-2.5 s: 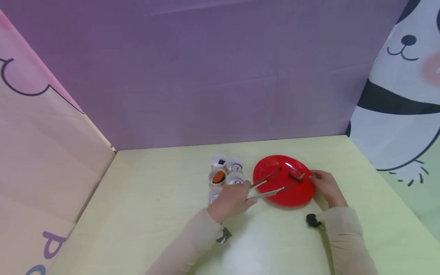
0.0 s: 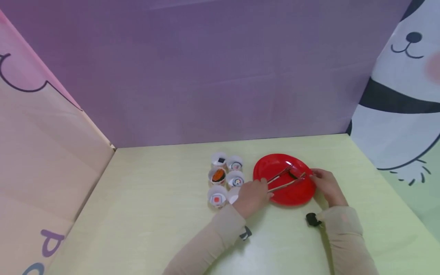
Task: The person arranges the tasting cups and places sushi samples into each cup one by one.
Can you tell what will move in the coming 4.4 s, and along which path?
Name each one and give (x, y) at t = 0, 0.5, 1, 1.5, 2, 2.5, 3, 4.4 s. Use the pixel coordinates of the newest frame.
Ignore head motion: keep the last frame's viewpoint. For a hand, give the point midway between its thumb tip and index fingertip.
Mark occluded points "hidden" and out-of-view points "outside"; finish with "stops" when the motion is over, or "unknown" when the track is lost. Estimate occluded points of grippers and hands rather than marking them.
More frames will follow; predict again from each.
metal tongs: (278, 183) (278, 182) (274, 180) (266, 179) (253, 182) (243, 183) (235, 185) (215, 197)
red tuna nigiri sushi piece: (295, 173) (295, 173) (293, 170) (287, 170) (276, 171) (267, 174) (260, 175) (244, 188)
left hand: (268, 193) (267, 189) (264, 187) (254, 191) (241, 192) (229, 194) (219, 195) (199, 206)

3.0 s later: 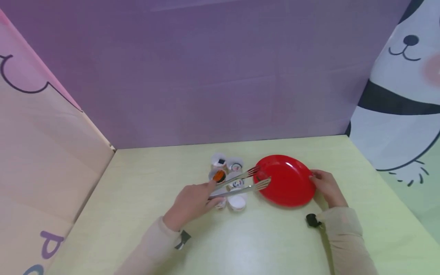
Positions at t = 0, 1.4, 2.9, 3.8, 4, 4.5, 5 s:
metal tongs: (235, 186) (216, 198) (213, 200) stops
red tuna nigiri sushi piece: (261, 176) (244, 188) (239, 193) (240, 194) (240, 195) (237, 200) (236, 201)
left hand: (219, 196) (200, 207) (196, 209) stops

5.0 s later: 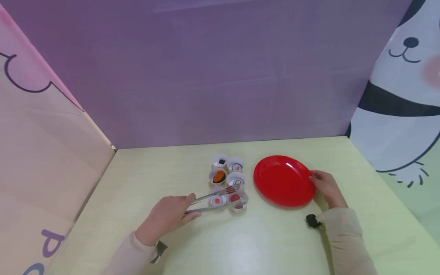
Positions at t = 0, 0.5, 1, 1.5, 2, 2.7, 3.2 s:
metal tongs: (211, 200) (209, 190) (197, 172) (185, 171) (187, 178) (190, 186) hidden
left hand: (197, 209) (195, 200) (187, 185) (178, 181) (181, 185) (189, 192) unknown

